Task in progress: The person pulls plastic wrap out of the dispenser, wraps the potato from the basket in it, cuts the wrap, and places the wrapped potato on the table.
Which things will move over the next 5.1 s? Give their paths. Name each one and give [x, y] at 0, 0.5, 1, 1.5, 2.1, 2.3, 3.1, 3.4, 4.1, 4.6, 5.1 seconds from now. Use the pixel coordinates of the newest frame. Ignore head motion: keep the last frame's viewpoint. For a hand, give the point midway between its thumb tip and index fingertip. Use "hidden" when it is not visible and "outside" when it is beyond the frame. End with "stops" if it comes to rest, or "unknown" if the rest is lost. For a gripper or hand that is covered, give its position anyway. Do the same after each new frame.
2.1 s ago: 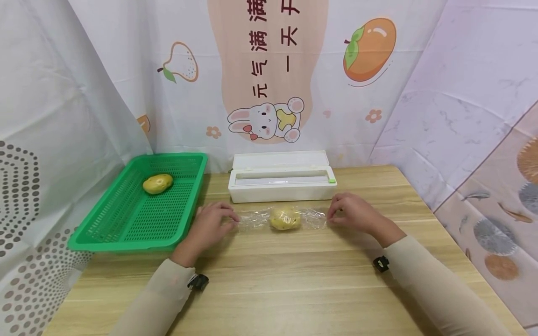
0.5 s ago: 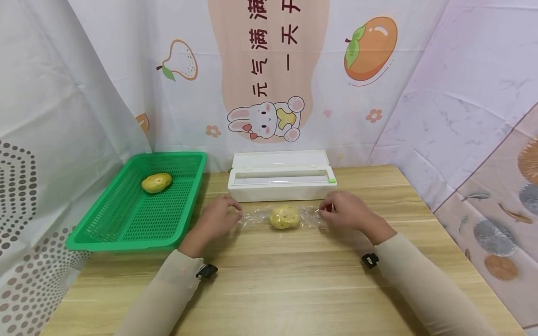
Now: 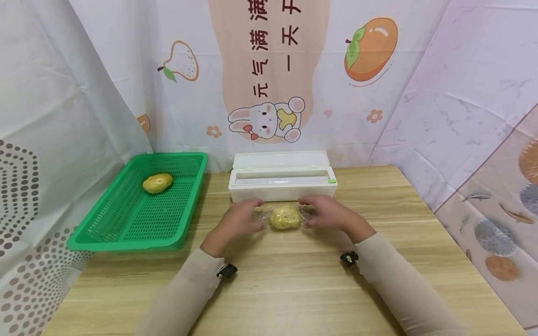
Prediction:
plastic-wrapped yellow potato: [285, 218] [285, 219] [285, 222] [284, 222] [284, 225] [283, 224] [283, 224] [282, 225] [283, 233] [282, 240] [284, 243]
left hand: [262, 215] [266, 222] [265, 225] [264, 226] [261, 226] [261, 225] [261, 238] [266, 237] [274, 226] [277, 229] [279, 230]
right hand: [300, 215] [298, 221] [299, 222] [301, 226] [300, 225] [299, 224] [291, 215] [289, 220] [288, 229] [289, 238] [284, 226]

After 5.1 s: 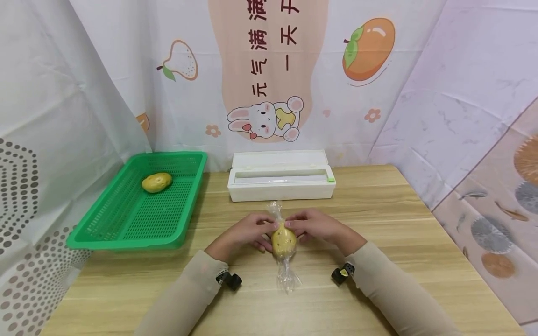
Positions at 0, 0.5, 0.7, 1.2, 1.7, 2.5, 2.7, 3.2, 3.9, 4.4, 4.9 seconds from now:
plastic-wrapped yellow potato: [283, 242] [284, 243] [285, 244] [285, 245] [285, 244] [285, 244] [286, 244] [285, 243] [279, 237] [276, 231] [276, 231]
right hand: [283, 225] [282, 219] [283, 217] [283, 220] [281, 224] [287, 228] [284, 227] [282, 226] [285, 230] [282, 264] [280, 270]

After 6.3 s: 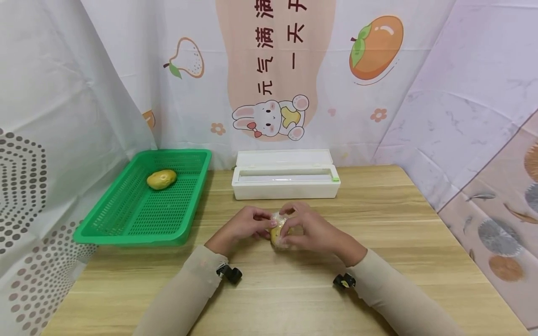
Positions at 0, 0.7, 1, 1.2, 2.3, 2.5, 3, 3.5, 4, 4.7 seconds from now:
plastic-wrapped yellow potato: [279, 232] [282, 234] [283, 234] [283, 235] [287, 236] [286, 235] [287, 231] [285, 229] [280, 217] [280, 223]
left hand: [275, 224] [278, 220] [280, 222] [283, 222] [281, 228] [281, 231] [274, 225] [275, 226] [270, 211] [270, 211]
right hand: [280, 244] [284, 234] [285, 230] [282, 227] [285, 228] [286, 228] [289, 226] [285, 231] [281, 220] [282, 221]

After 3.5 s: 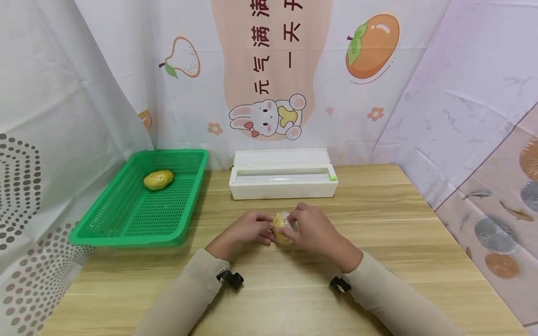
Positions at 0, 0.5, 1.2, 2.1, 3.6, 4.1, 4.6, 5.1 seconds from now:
plastic-wrapped yellow potato: [282, 229] [277, 217] [278, 223] [280, 230] [281, 228] [283, 229] [295, 228] [319, 224]
left hand: [273, 226] [267, 211] [267, 210] [272, 225] [275, 228] [278, 232] [291, 232] [316, 230]
right hand: [283, 230] [279, 219] [279, 221] [282, 229] [281, 231] [284, 233] [298, 230] [323, 225]

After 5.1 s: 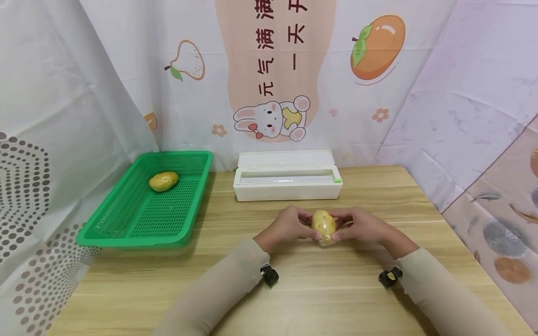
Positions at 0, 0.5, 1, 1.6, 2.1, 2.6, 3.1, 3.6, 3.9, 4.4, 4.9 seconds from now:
plastic-wrapped yellow potato: [324, 227] [352, 222] [371, 214] [378, 210] [378, 209] [378, 209] [375, 210] [375, 210] [375, 210] hidden hidden
left hand: [320, 232] [349, 227] [368, 215] [373, 208] [373, 211] [346, 211] [298, 219] [251, 194] [238, 183] [241, 182] [247, 184]
right hand: [328, 227] [360, 221] [381, 215] [388, 210] [388, 209] [389, 203] [375, 188] [348, 180] [335, 180] [327, 180] [326, 182]

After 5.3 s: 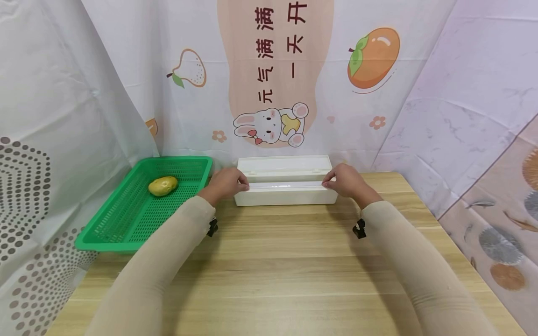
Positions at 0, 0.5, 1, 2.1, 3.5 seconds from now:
left hand: [245, 188] [247, 185] [248, 183] [244, 170] [251, 172]
right hand: [324, 185] [323, 180] [324, 177] [327, 172] [328, 173]

